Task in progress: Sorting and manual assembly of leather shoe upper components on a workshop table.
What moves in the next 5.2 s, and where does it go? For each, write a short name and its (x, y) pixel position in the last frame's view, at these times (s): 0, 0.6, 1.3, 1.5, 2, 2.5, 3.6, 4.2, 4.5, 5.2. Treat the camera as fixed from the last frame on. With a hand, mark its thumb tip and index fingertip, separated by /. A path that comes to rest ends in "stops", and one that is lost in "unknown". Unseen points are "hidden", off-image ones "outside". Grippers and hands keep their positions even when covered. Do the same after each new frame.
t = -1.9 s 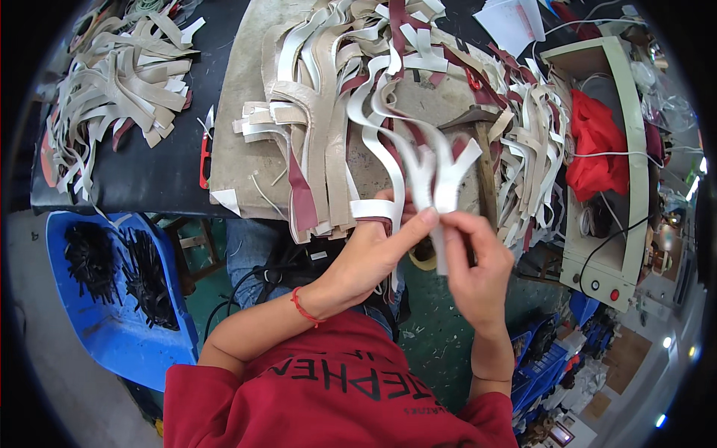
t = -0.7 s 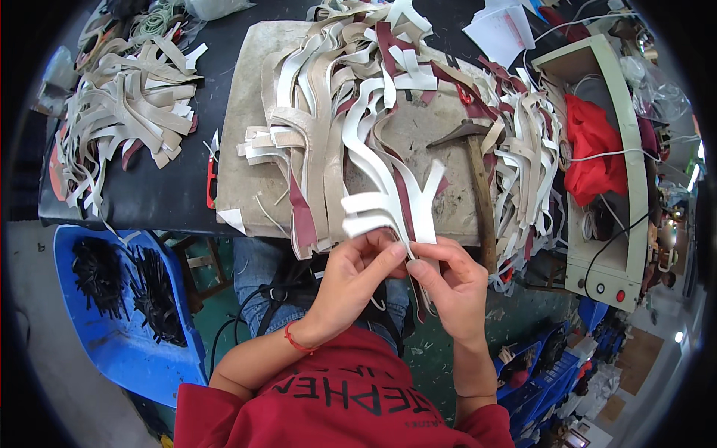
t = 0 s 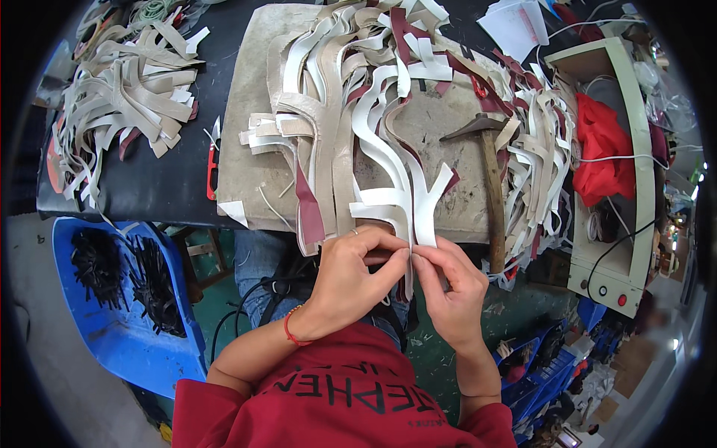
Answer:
beige and white leather upper strip: (392, 179) (390, 187) (389, 191) (391, 193) (392, 192) (392, 188) (399, 184) (417, 190) (427, 173) outside
white and maroon leather trim strip: (421, 188) (416, 191) (421, 192) (421, 194) (422, 196) (422, 192) (428, 187) (439, 186) (475, 156) (567, 6)
left hand: (401, 255)/(402, 246) (403, 261)/(398, 255) (402, 261)/(396, 256) (404, 260)/(398, 256) (404, 265)/(400, 256) (403, 263)/(397, 255) (401, 253)/(400, 240) (417, 245)/(414, 237) (418, 223)/(407, 214) unknown
right hand: (419, 261)/(421, 249) (414, 261)/(422, 252) (415, 260)/(421, 248) (413, 262)/(421, 250) (416, 262)/(424, 251) (414, 264)/(422, 251) (425, 252)/(434, 246) (428, 250)/(444, 238) (490, 215)/(499, 193) unknown

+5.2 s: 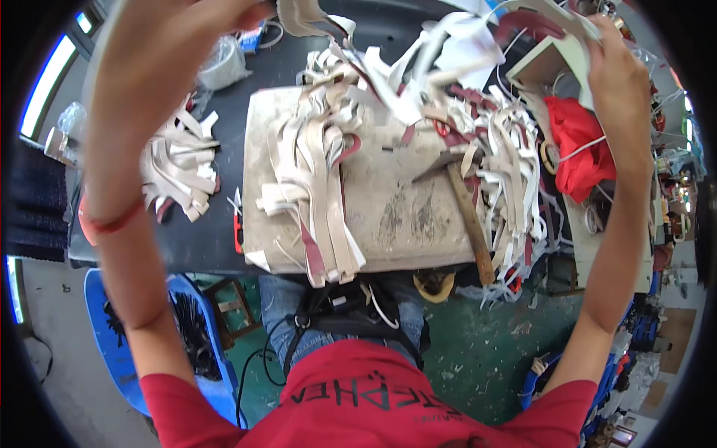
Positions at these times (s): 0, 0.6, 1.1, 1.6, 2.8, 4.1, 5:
beige and white leather upper strip: (342, 45) hidden hidden (56, 162) (153, 186) stops
white and maroon leather trim strip: (459, 34) (584, 129) (591, 153) (510, 120) hidden hidden hidden
beige and white leather upper strip: hidden hidden hidden hidden (307, 169) (288, 178) (340, 179)
right hand: (582, 38)/(580, 14) (651, 126)/(647, 116) (655, 102)/(649, 95) (567, 176)/(568, 160) (335, 203)/(341, 170) (313, 220)/(309, 199) (390, 221)/(382, 202)

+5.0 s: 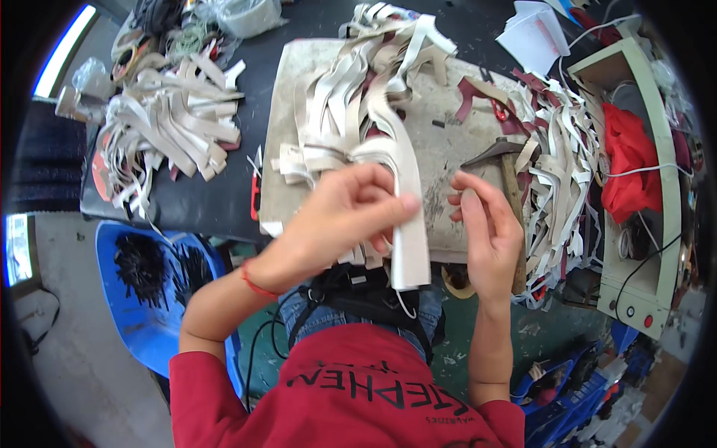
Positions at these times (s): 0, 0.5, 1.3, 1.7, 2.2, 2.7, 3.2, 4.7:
beige and white leather upper strip: (398, 151) (412, 184) (402, 178) (403, 183) (401, 182) (398, 180) (397, 178) (429, 150)
white and maroon leather trim strip: hidden hidden (437, 178) (432, 183) (429, 182) (429, 184) (429, 182) (480, 140)
left hand: (414, 196)/(406, 195) (427, 241)/(422, 227) (413, 248)/(413, 234) (416, 250)/(418, 245) (414, 254)/(412, 254) (414, 253)/(412, 252) (413, 253)/(411, 251) (459, 208)/(450, 202)
right hand: (445, 211)/(441, 187) (448, 248)/(448, 234) (441, 250)/(439, 234) (433, 253)/(434, 242) (428, 257)/(431, 248) (427, 257)/(430, 244) (427, 253)/(430, 242) (477, 208)/(483, 172)

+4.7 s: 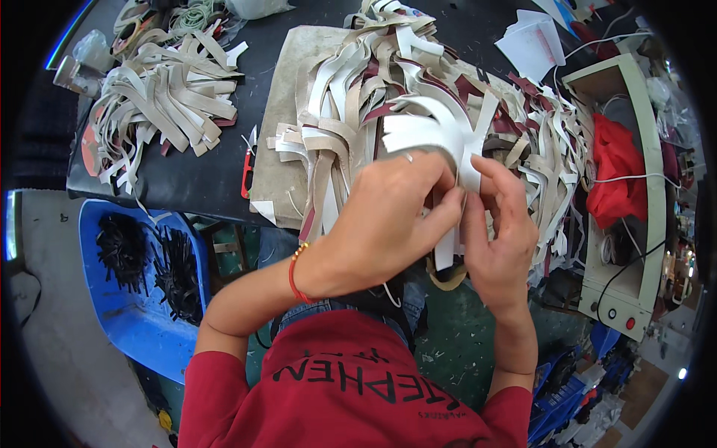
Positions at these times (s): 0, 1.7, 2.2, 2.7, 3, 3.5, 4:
beige and white leather upper strip: (431, 129) hidden hidden hidden (143, 107) (152, 116) (152, 116)
white and maroon leather trim strip: (476, 129) (673, 193) (617, 157) (595, 128) hidden hidden hidden
layered white, beige and maroon leather strip: hidden hidden hidden hidden hidden (343, 133) (353, 111)

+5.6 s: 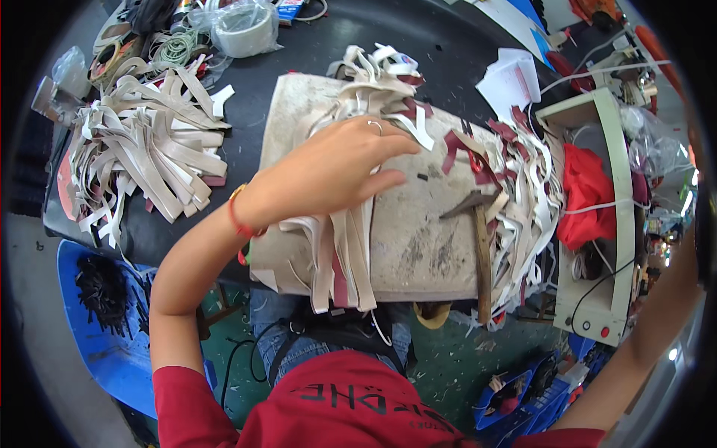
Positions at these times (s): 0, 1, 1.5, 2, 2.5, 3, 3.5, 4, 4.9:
layered white, beige and maroon leather strip: hidden (440, 250) (440, 244) (444, 247) (437, 253) (431, 248) (428, 252) (424, 251) (421, 252)
left hand: (405, 187)/(412, 152) (434, 310)/(424, 300) (434, 308)/(428, 295) (423, 310)/(425, 297) (426, 319)/(424, 313) (422, 320)/(420, 315) (416, 320)/(417, 300) (411, 321)/(407, 317) (411, 324)/(407, 319)
right hand: (625, 74)/(625, 32) (446, 316)/(453, 301) (434, 323)/(443, 303) (449, 315)/(446, 305) (435, 323)/(436, 313) (431, 321)/(434, 313) (426, 319)/(434, 310) (422, 321)/(429, 311) (417, 322)/(423, 315)

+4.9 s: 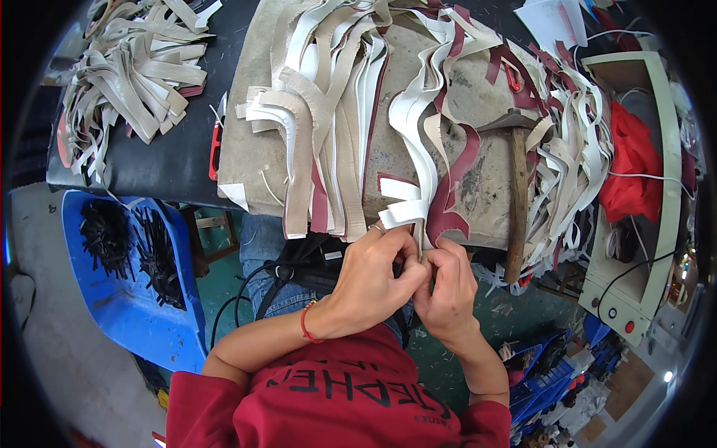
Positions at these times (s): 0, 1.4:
left hand: (414, 263)/(409, 256) (423, 250)/(415, 226)
right hand: (421, 261)/(428, 251) (430, 259)/(443, 246)

